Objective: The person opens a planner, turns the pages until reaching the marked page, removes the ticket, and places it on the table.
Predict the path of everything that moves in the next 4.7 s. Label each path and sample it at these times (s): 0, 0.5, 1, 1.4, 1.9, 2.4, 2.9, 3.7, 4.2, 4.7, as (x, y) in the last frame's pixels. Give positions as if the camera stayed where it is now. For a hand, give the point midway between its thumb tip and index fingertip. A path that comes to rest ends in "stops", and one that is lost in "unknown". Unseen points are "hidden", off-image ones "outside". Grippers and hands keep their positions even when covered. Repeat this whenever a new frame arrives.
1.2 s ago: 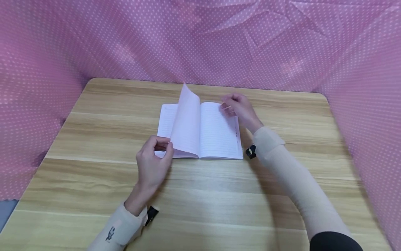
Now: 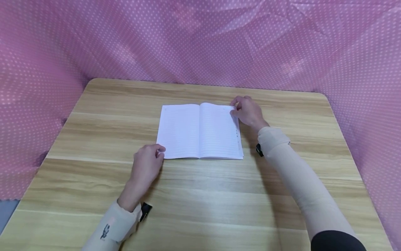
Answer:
white lined planner notebook: (200, 131) (203, 136) stops
printed paper ticket: (237, 132) (237, 132) (237, 132) (237, 132) (237, 132) (237, 132) (237, 132) (237, 132) (237, 132) (234, 141)
left hand: (161, 153) (166, 163) (168, 163) (169, 163) (169, 164) (169, 163) (182, 146) (179, 152) (169, 157) (170, 164)
right hand: (229, 109) (232, 108) (229, 107) (224, 104) (217, 99) (207, 97) (205, 97) (208, 96) (227, 110) (227, 117)

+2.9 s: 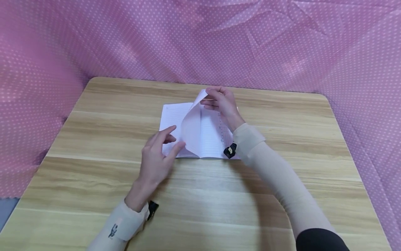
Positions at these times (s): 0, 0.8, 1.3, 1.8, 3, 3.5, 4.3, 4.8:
printed paper ticket: (226, 130) (226, 130) (226, 130) (230, 134) (242, 131) (258, 139) stops
left hand: (177, 134) (174, 140) (165, 145) (166, 154) (170, 159) stops
right hand: (204, 90) (208, 90) (226, 106) (226, 113) (241, 113) (253, 122) stops

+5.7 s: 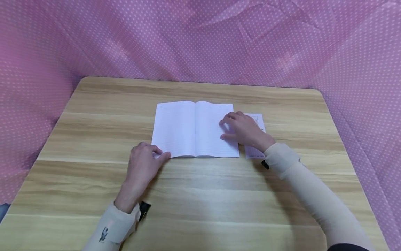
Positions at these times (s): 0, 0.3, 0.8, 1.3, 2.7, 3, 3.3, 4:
left hand: (162, 155) (160, 146) (159, 141) (159, 138) (172, 127) (174, 124) (167, 120) (153, 125)

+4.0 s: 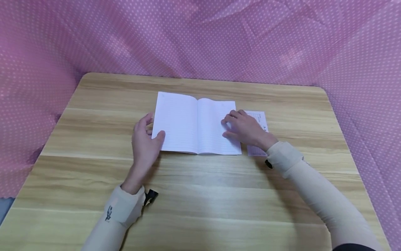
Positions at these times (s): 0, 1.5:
white lined planner notebook: (197, 125) (219, 127)
left hand: (155, 123) (237, 134)
right hand: (220, 129) (245, 108)

